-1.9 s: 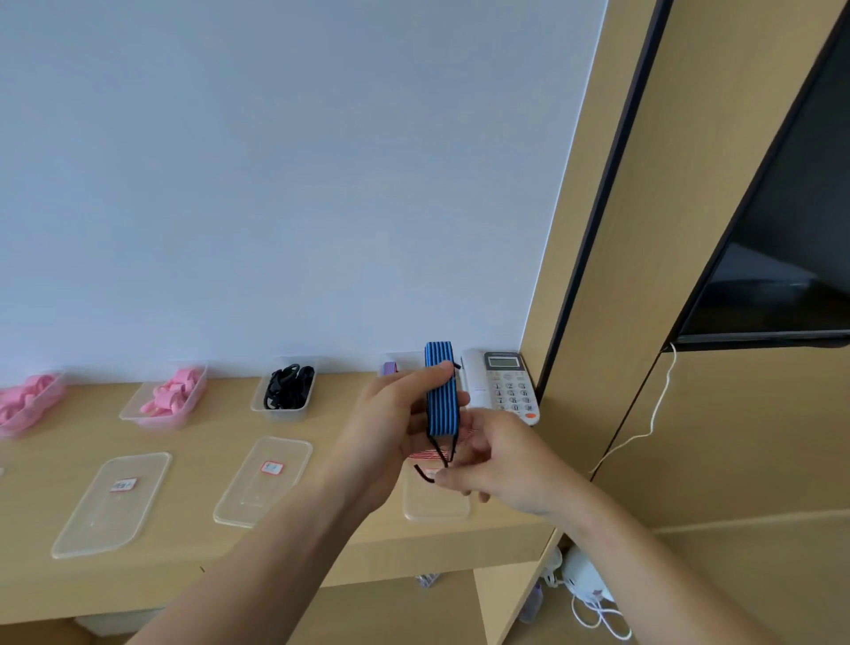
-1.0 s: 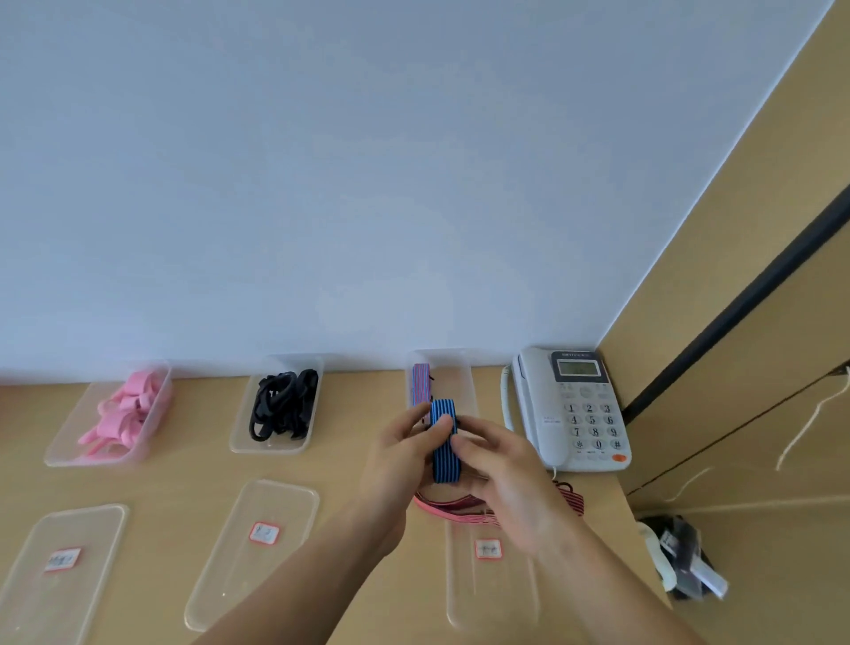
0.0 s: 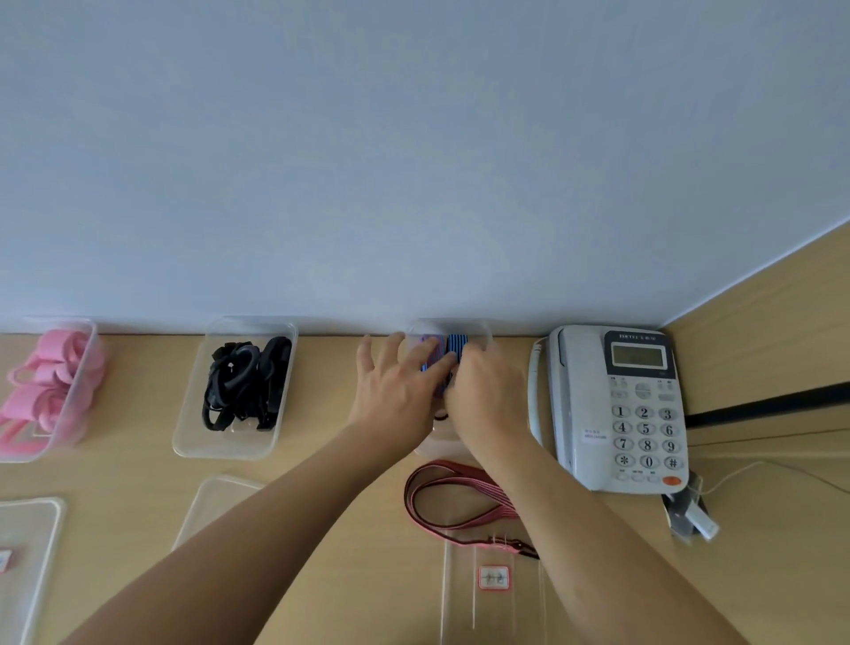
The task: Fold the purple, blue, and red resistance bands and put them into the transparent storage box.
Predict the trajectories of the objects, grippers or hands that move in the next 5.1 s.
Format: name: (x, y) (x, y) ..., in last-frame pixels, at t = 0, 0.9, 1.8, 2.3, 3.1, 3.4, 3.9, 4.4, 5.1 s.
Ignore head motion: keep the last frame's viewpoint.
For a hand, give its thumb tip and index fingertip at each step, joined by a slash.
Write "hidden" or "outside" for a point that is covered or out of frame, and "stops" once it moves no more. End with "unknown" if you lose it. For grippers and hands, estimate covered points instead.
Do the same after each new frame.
blue striped resistance band: (456, 359) (461, 378) hidden hidden hidden hidden hidden hidden hidden
red striped resistance band: (465, 503) (503, 493) outside hidden hidden hidden hidden hidden hidden
left hand: (420, 421)/(439, 370) (480, 531)/(484, 517) unknown
right hand: (455, 363)/(465, 357) (552, 561)/(554, 558) unknown

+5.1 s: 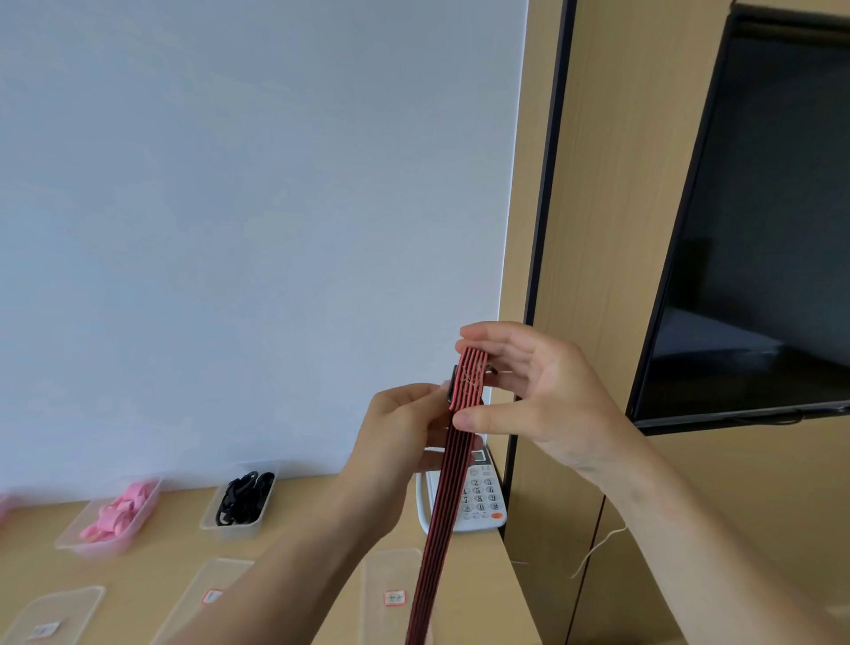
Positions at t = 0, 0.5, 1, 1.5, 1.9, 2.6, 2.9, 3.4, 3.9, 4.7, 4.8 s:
red striped resistance band: (461, 426) (463, 429) (475, 449) (480, 451) (478, 450) (473, 462) (478, 451) (457, 450) (457, 464) (466, 454) (469, 453)
left hand: (454, 389)/(474, 413) (461, 413)/(472, 416) (480, 406)/(478, 431) (478, 406)/(495, 429) (473, 436)/(488, 423) (467, 436)/(455, 400) (462, 428)/(484, 450) (453, 443)/(466, 433) (453, 437)/(448, 424) (456, 436)/(475, 452) (462, 437)/(481, 450)
right hand: (458, 426)/(461, 336) (462, 410)/(470, 339) (490, 394)/(469, 376) (482, 467)/(472, 375) (480, 403)/(473, 389) (479, 452)/(475, 363) (479, 472)/(480, 361) (462, 417)/(462, 367) (468, 417)/(447, 403) (468, 420)/(468, 381) (473, 415)/(468, 395)

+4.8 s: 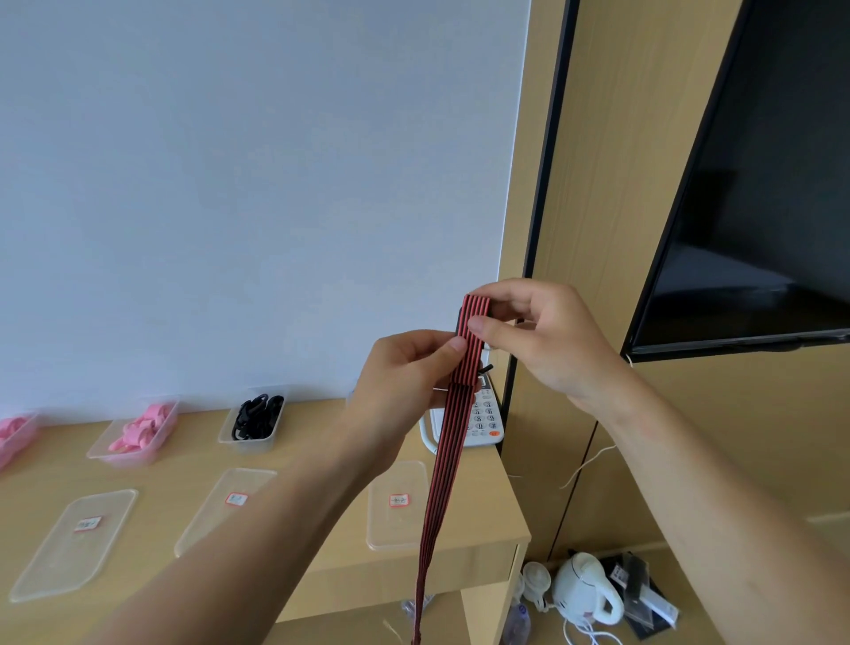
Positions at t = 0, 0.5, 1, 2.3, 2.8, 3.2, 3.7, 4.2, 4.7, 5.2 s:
red striped resistance band: (466, 356) (461, 354) (459, 354) stops
left hand: (459, 341)/(478, 354) (456, 368)/(455, 343) (438, 325)/(471, 363) (445, 359)/(442, 342) (444, 350)/(463, 364) (458, 369)/(461, 361) (449, 381)/(438, 336) (434, 353)/(463, 382) (454, 360)/(438, 302) (458, 362)/(445, 309)
right hand: (471, 320)/(466, 302) (477, 320)/(462, 301) (461, 372)/(466, 287) (463, 346)/(456, 292) (442, 392)/(443, 303) (467, 340)/(459, 307) (471, 329)/(456, 298) (455, 401)/(446, 297) (451, 405)/(458, 289) (457, 349)/(460, 300)

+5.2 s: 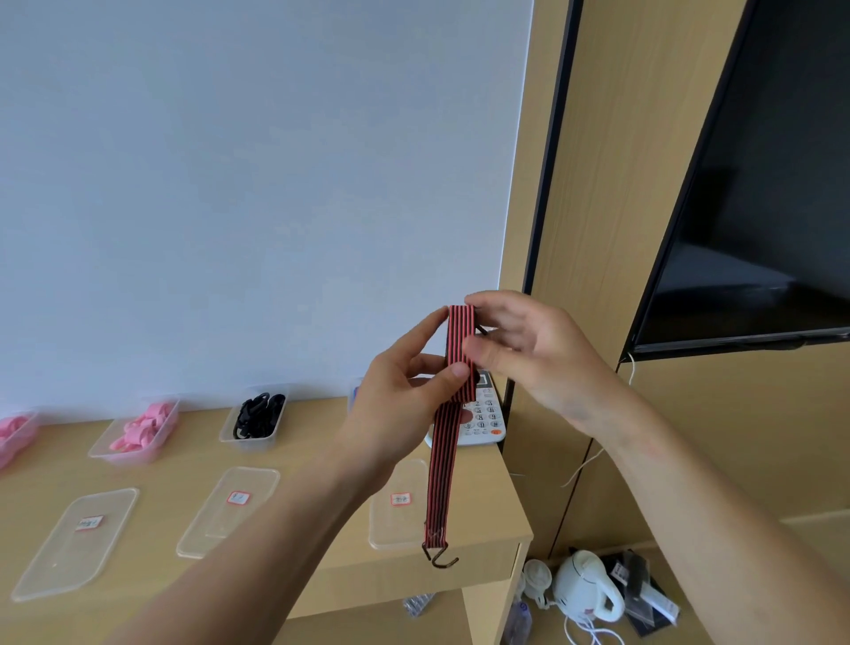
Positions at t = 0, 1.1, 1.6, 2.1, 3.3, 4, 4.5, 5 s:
red striped resistance band: (460, 359) (473, 323) (446, 348) (452, 347) (456, 361) (455, 366) (422, 370) (351, 384)
left hand: (462, 362)/(448, 309) (458, 347)/(475, 370) (441, 314)/(466, 324) (444, 327)/(474, 304) (454, 385)/(454, 365) (431, 359)/(465, 354) (432, 352)/(433, 339) (355, 370)/(351, 358)
right hand: (461, 349)/(464, 299) (478, 317)/(486, 268) (454, 363)/(450, 350) (446, 372)/(455, 296) (469, 332)/(452, 311) (455, 384)/(454, 315) (415, 421)/(426, 321) (378, 395)/(368, 419)

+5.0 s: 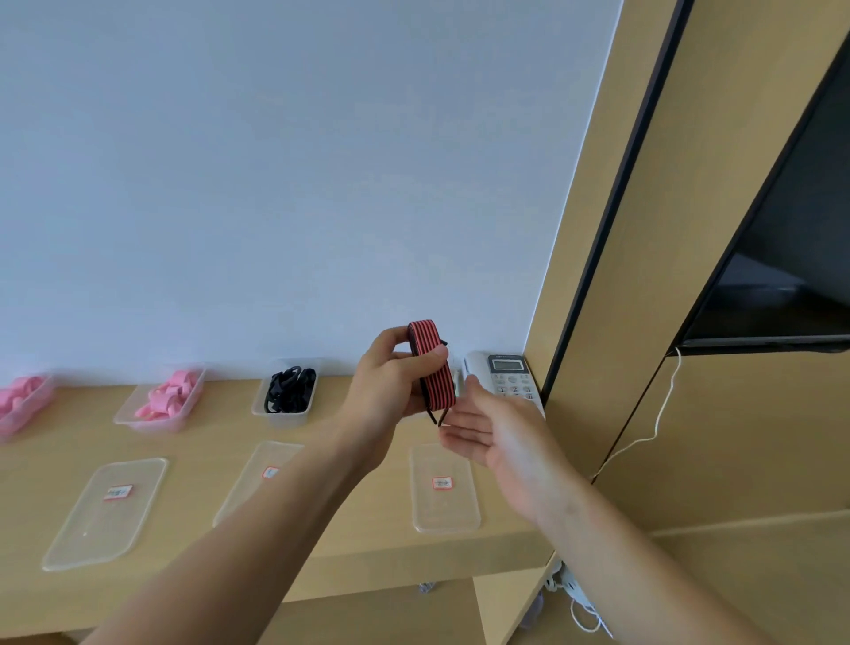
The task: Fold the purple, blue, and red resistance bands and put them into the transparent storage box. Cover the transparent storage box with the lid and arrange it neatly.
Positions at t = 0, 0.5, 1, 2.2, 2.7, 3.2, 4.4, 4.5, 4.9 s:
red striped resistance band: (432, 364) (413, 397) (400, 377) (412, 391) (397, 391) stops
clear plastic lid with label: (444, 488) (444, 488) (444, 488) (444, 488) (440, 486) (412, 399) (407, 383) (407, 387) (410, 397)
left hand: (442, 350)/(432, 336) (425, 385)/(420, 381) (407, 394)/(401, 376) (404, 394)/(392, 389) (372, 420)/(367, 419) (374, 382)/(372, 389) (380, 379)/(382, 358) (380, 383)/(382, 362) (381, 394)/(380, 373)
right hand: (464, 378)/(449, 403) (423, 394)/(412, 396) (413, 386)/(410, 370) (430, 389)/(429, 385) (405, 487)/(423, 454) (385, 394)/(405, 376) (379, 381)/(398, 366) (378, 384)/(398, 369) (376, 390)/(402, 366)

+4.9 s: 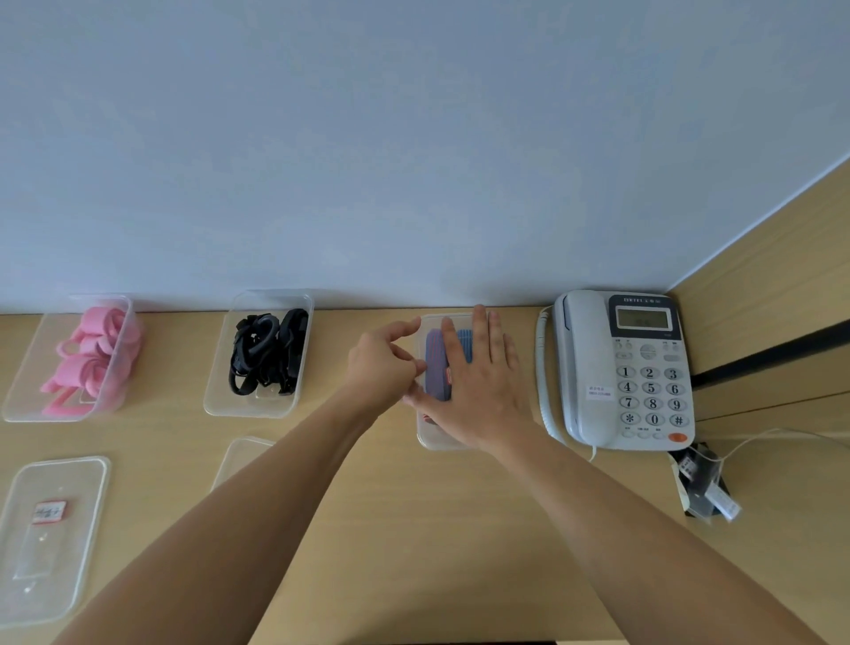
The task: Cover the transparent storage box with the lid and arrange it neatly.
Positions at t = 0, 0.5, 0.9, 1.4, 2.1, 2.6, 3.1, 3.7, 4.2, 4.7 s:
clear plastic lid with label: (462, 380) (459, 378) (460, 350) stops
clear plastic lid with label: (242, 461) (242, 461) (242, 461) (242, 461) (224, 522) (191, 460) (254, 349) (253, 378) (262, 377) (259, 375)
left hand: (415, 365)/(413, 320) (415, 368)/(417, 323) (416, 343)/(406, 328) (385, 352)/(389, 342) (122, 470)/(130, 445) (131, 422)/(144, 414) (222, 325)/(227, 329) (230, 360)/(225, 355) (232, 329)/(238, 328) (239, 320)/(243, 320)
right hand: (404, 387)/(452, 314) (400, 419)/(450, 344) (403, 395)/(448, 327) (427, 357)/(450, 318) (169, 523)/(239, 458) (147, 473)/(205, 409) (196, 360)/(256, 306) (187, 384)/(255, 333) (186, 383)/(253, 330) (184, 390)/(257, 322)

